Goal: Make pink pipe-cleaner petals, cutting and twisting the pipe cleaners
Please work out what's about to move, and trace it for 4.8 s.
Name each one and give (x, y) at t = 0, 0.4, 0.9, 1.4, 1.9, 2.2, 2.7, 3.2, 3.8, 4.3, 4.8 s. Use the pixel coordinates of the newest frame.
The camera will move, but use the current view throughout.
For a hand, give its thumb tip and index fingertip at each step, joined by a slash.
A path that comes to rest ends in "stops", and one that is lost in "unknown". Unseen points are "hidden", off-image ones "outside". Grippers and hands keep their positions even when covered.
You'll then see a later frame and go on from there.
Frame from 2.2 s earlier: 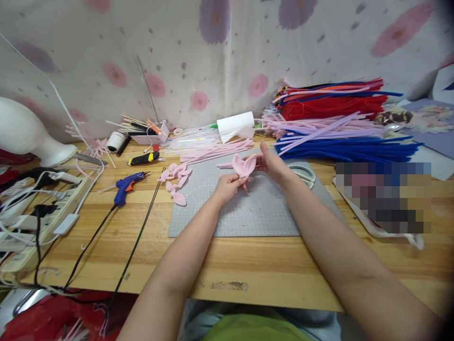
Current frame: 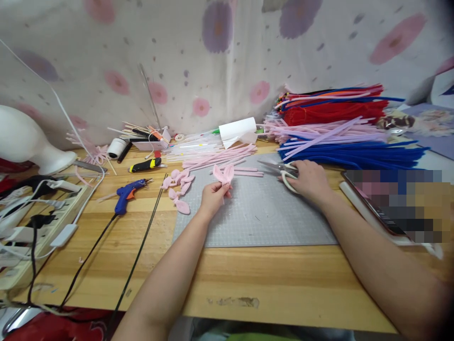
scissors with white and grey handles: (284, 170) (266, 177) (265, 177) (271, 175) (278, 175) (281, 179) stops
right hand: (281, 174)/(291, 168) (267, 181)/(273, 176) (268, 181)/(274, 178) (272, 177)/(277, 175) (275, 178)/(283, 171) (235, 174)/(237, 172) (228, 172)/(234, 173) (228, 174)/(233, 175) (222, 176)/(230, 184) (221, 176)/(229, 184) (228, 167)/(234, 182)

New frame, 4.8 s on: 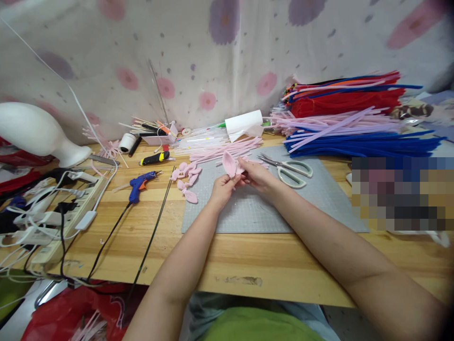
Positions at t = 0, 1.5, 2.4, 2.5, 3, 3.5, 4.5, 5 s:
pink pipe-cleaner petal: (228, 164) (212, 164) (224, 168) (224, 168) (222, 168) (217, 169) (218, 166) (216, 166)
pink pipe-cleaner petal: (238, 168) (224, 160) (236, 168) (237, 168) (233, 166) (229, 166) (231, 163) (230, 161)
left hand: (241, 174)/(242, 179) (228, 173)/(229, 173) (236, 181)/(237, 183) (236, 181)/(237, 183) (233, 174)/(234, 177) (232, 171)/(231, 178) (232, 168)/(231, 174) (231, 165)/(232, 172)
right hand: (234, 158)/(240, 173) (249, 150)/(243, 161) (254, 149)/(239, 169) (247, 154)/(239, 171) (231, 169)/(235, 170) (232, 170)/(236, 172) (235, 165)/(238, 166) (233, 164)/(235, 169)

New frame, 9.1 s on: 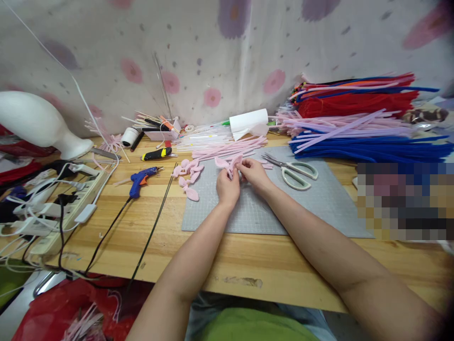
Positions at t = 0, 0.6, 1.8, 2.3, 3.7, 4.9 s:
pink pipe-cleaner petal: (221, 163) (225, 164) (225, 165) (218, 165) (243, 160) (233, 160)
pink pipe-cleaner petal: (236, 163) (237, 164) (238, 161) (231, 163) (253, 156) (249, 157)
left hand: (235, 168)/(235, 175) (240, 170)/(238, 177) (239, 166)/(241, 170) (232, 166)/(234, 173) (247, 173)/(250, 174) (245, 167)/(246, 176)
right hand: (236, 165)/(239, 168) (242, 164)/(243, 166) (238, 164)/(241, 166) (235, 165)/(238, 168) (251, 153)/(255, 160) (245, 154)/(248, 156)

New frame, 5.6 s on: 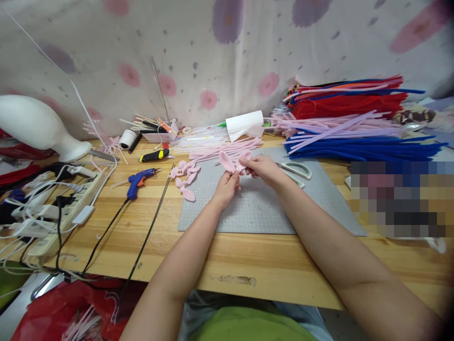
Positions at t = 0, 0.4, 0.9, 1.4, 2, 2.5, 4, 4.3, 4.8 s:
pink pipe-cleaner petal: (243, 160) (245, 162) (243, 163) (242, 164) (237, 165) (239, 165) (237, 163) (237, 162) (237, 171)
left hand: (240, 169)/(242, 174) (244, 170)/(244, 176) (242, 171)/(243, 178) (242, 171)/(243, 177) (236, 173)/(235, 180) (239, 173)/(240, 178) (242, 173)/(242, 175) (238, 170)/(240, 172) (234, 170)/(235, 172)
right hand: (238, 158)/(245, 169) (243, 153)/(247, 161) (241, 154)/(247, 165) (240, 152)/(242, 168) (239, 153)/(241, 163) (238, 156)/(245, 166) (236, 161)/(245, 169) (237, 162)/(243, 168) (237, 157)/(236, 162)

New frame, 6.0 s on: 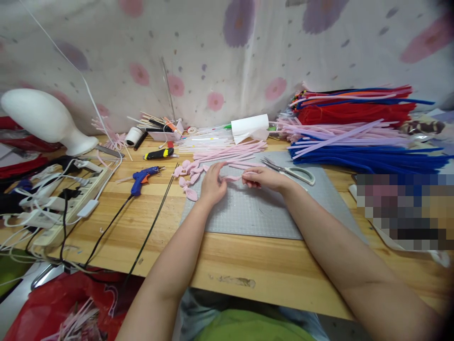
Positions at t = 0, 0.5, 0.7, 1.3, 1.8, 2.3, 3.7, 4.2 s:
pink pipe-cleaner petal: (231, 178) (232, 176) (231, 175) (235, 174) (235, 173) (237, 172) stops
left hand: (224, 180)/(227, 163) (230, 174)/(229, 175) (231, 174)/(232, 174) (239, 172)/(238, 178) (241, 174)/(238, 179) (236, 174)/(237, 177) (237, 173)/(237, 168) (237, 175)/(240, 170)
right hand: (241, 177)/(244, 184) (238, 171)/(240, 173) (234, 171)/(239, 175) (234, 170)/(239, 179) (235, 173)/(236, 179) (234, 169)/(238, 175) (236, 166)/(241, 170) (237, 167)/(241, 169)

